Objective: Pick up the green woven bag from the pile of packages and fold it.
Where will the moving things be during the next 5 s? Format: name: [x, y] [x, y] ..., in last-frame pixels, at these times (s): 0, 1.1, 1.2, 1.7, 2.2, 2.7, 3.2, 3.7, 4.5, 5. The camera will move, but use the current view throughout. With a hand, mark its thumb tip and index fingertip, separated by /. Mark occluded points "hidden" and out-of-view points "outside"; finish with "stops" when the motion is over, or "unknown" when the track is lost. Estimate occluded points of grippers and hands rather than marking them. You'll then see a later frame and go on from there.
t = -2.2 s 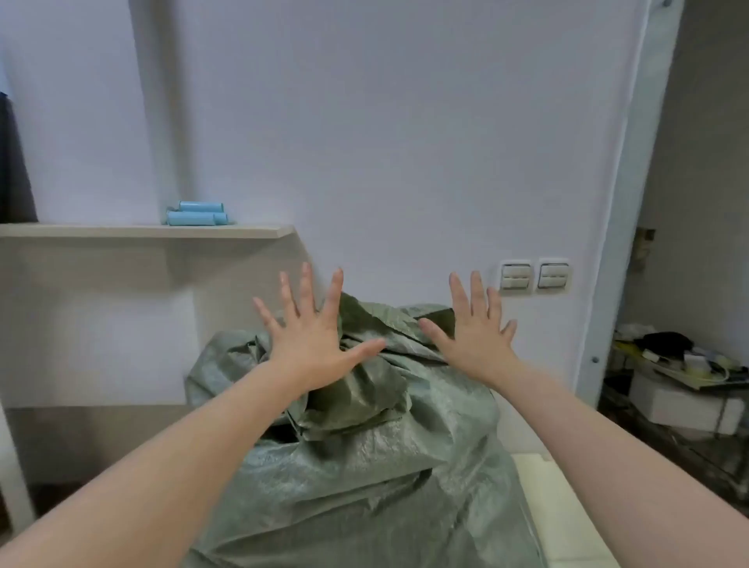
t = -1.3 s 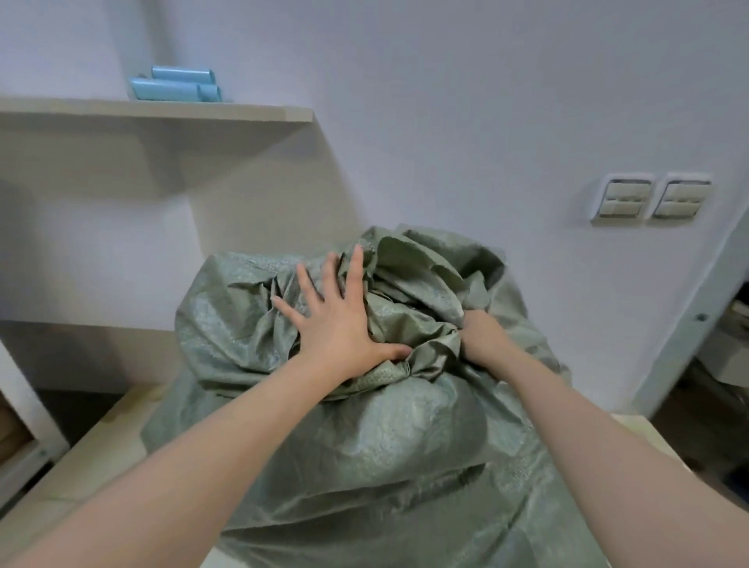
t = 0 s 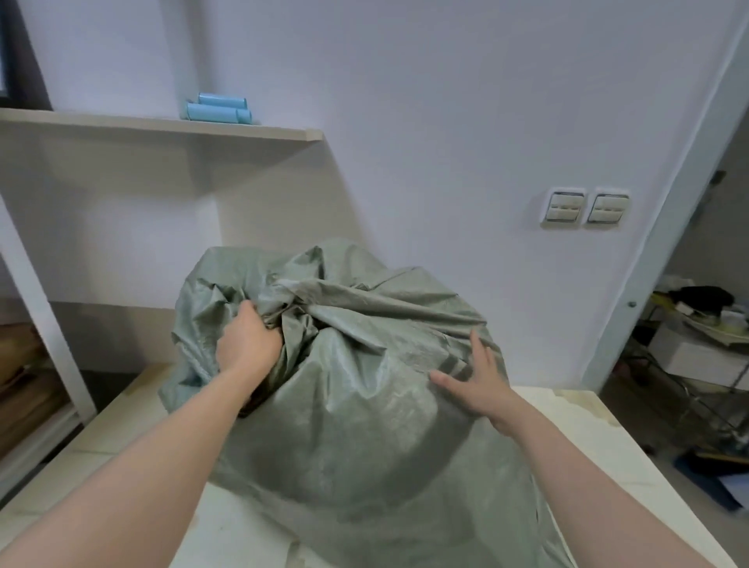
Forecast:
green woven bag: [357, 404] [468, 386] [501, 357] [446, 308] [394, 349] [375, 370] [368, 367] [425, 323] [426, 405] [448, 427]
left hand: [279, 319]/[259, 316] [399, 236]/[382, 237] [410, 205]/[390, 212] [322, 316]/[325, 330] [287, 357]/[244, 392] [273, 377]/[237, 407] [286, 375]/[275, 374] [336, 379]/[362, 383] [273, 345]/[242, 357] [407, 313]/[352, 274]
right hand: [422, 371]/[470, 330] [579, 238]/[584, 211] [595, 180]/[596, 149] [352, 249]/[337, 251] [271, 324]/[267, 300] [406, 249]/[498, 224] [417, 247]/[404, 255] [309, 275]/[286, 256] [316, 364]/[305, 344] [494, 345]/[560, 308]

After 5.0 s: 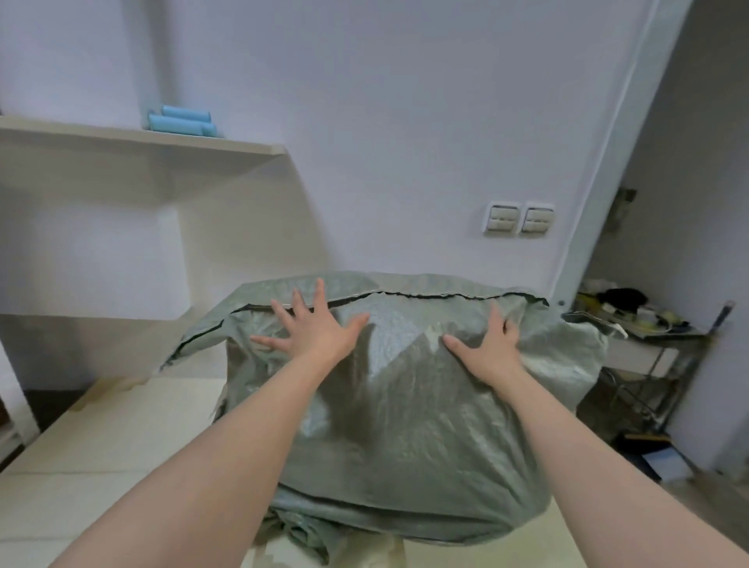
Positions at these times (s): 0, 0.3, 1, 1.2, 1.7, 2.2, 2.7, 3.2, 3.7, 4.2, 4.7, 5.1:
green woven bag: [404, 404] [389, 408] [378, 401] [362, 375] [299, 365] [302, 385] [289, 386] [311, 391] [353, 348] [362, 368] [348, 394] [336, 386]
left hand: [367, 310]/[317, 276] [383, 303]/[319, 277] [320, 286]/[323, 280] [307, 245]/[300, 242] [271, 253]/[281, 251] [285, 267]/[217, 247] [257, 280]/[226, 317] [268, 285]/[272, 296] [344, 199]/[349, 196] [339, 248]/[323, 236] [326, 288]/[264, 252] [294, 258]/[233, 263]
right hand: [442, 335]/[495, 302] [443, 331]/[478, 298] [466, 298]/[456, 294] [432, 243]/[423, 243] [340, 266]/[340, 263] [354, 269]/[392, 240] [364, 283]/[367, 281] [367, 287]/[382, 285] [391, 200]/[389, 196] [390, 273]/[404, 260] [354, 317]/[374, 266] [321, 303]/[354, 294]

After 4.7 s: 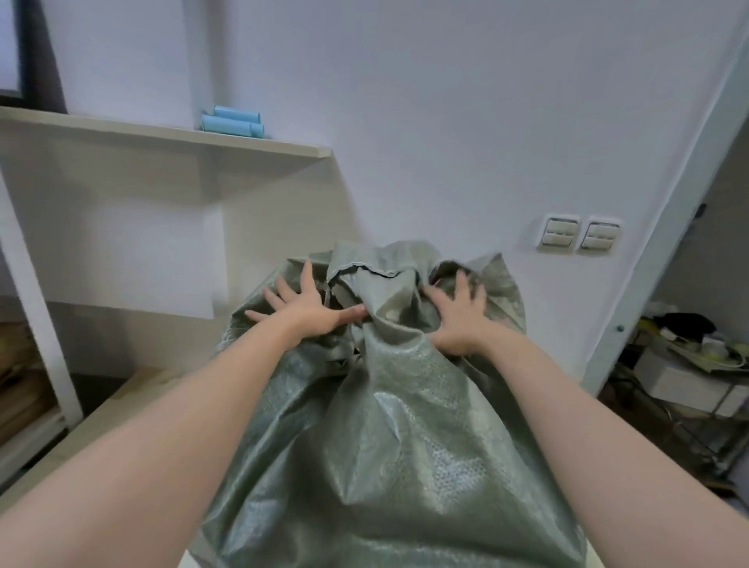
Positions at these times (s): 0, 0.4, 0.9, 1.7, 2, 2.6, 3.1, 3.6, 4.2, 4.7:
green woven bag: [386, 422] [374, 413] [384, 424] [404, 346] [387, 382] [387, 425] [387, 385] [378, 392] [398, 375] [420, 330]
left hand: [369, 304]/[305, 260] [338, 270]/[273, 269] [352, 349]/[339, 341] [375, 194]/[383, 177] [364, 261]/[360, 250] [336, 398]/[303, 310] [314, 272]/[322, 273] [354, 336]/[283, 277] [348, 276]/[346, 274] [400, 197]/[401, 188]
right hand: [397, 338]/[420, 281] [365, 323]/[397, 310] [429, 348]/[440, 336] [424, 203]/[422, 185] [400, 286]/[401, 278] [430, 398]/[458, 316] [454, 252]/[450, 254] [416, 340]/[462, 297] [456, 274]/[462, 266] [464, 199]/[466, 175]

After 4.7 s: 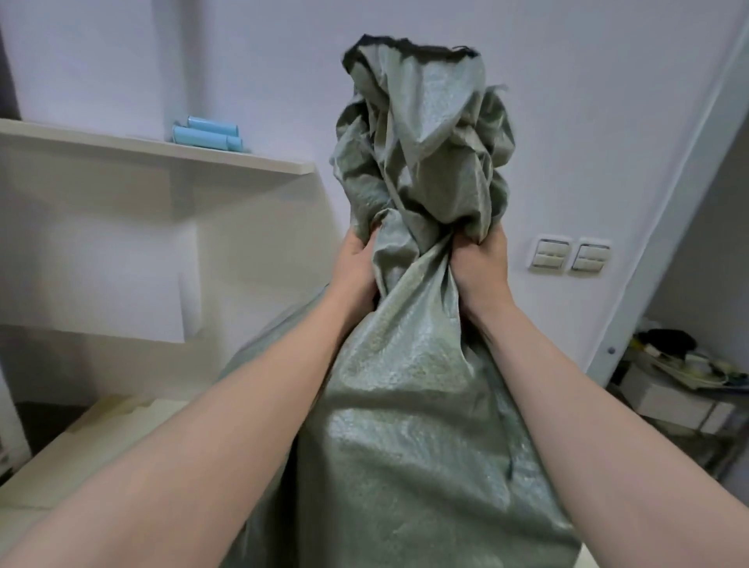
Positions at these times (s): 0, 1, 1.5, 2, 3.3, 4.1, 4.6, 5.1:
green woven bag: [410, 369] [361, 467] [362, 438] [353, 418] [374, 413] [361, 463] [355, 466] [391, 380]
left hand: [388, 221]/[389, 212] [336, 466]/[304, 350] [316, 355]/[262, 275] [329, 371]/[270, 337] [348, 299]/[321, 295] [360, 425]/[299, 341] [308, 418]/[280, 364] [339, 293]/[346, 268]
right hand: [457, 226]/[460, 200] [393, 457]/[392, 379] [401, 368]/[450, 313] [384, 381]/[397, 367] [400, 318]/[424, 327] [429, 365]/[438, 346] [432, 373]/[425, 357] [442, 274]/[442, 249]

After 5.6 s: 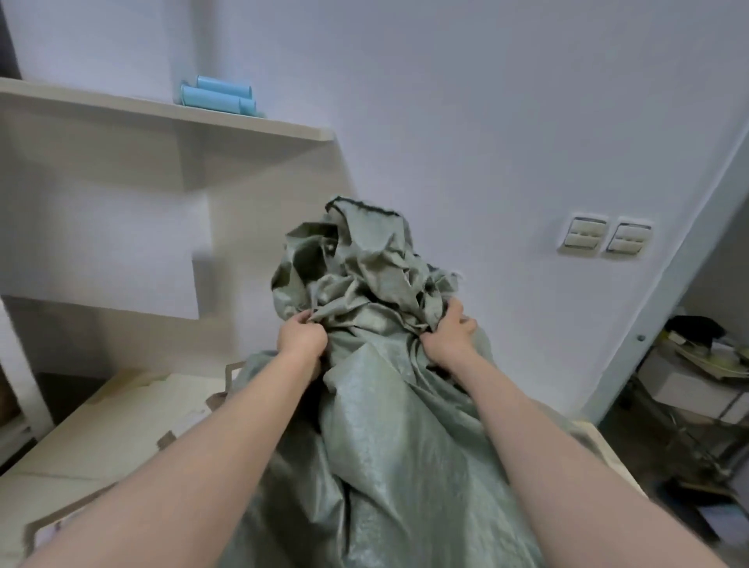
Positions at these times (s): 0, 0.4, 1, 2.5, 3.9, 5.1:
green woven bag: [386, 410] [394, 433] [392, 429] [391, 413] [374, 418] [338, 390]
left hand: [312, 332]/[314, 310] [365, 294]/[307, 265] [350, 342]/[347, 317] [374, 304]/[306, 277] [284, 327]/[244, 312] [243, 282]/[242, 316]
right hand: [427, 333]/[446, 306] [412, 354]/[449, 305] [469, 341]/[463, 323] [380, 330]/[383, 315] [407, 326]/[429, 303] [392, 361]/[453, 313]

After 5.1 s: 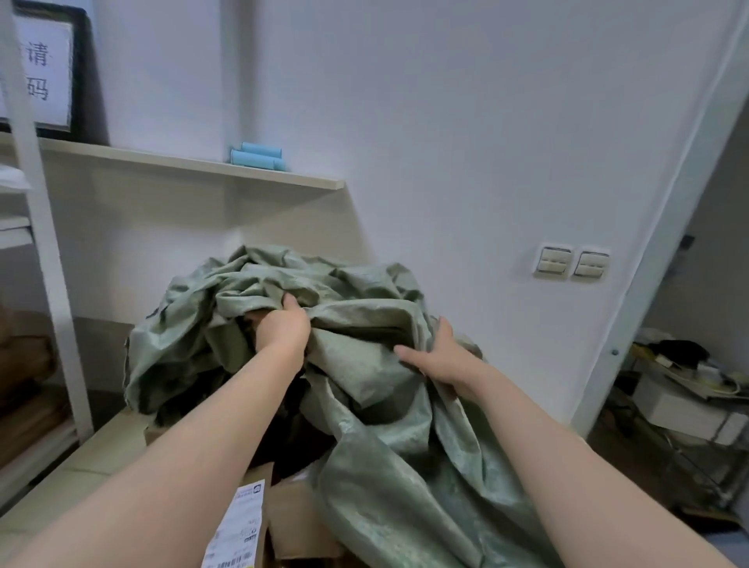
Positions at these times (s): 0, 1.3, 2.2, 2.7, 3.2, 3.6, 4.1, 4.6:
green woven bag: [351, 375] [358, 424] [281, 394] [260, 392] [277, 400] [284, 407] [278, 410] [298, 375]
left hand: [282, 292]/[277, 321] [402, 543]/[434, 431] [345, 373]/[358, 364] [281, 404]/[280, 389] [357, 335]/[330, 296] [345, 377]/[310, 331] [327, 344]/[325, 348] [294, 268]/[293, 270]
right hand: [392, 348]/[439, 318] [498, 507]/[515, 478] [401, 386]/[402, 397] [347, 412]/[374, 394] [377, 367]/[407, 382] [374, 357]/[411, 361] [377, 353]/[380, 368] [360, 274]/[357, 287]

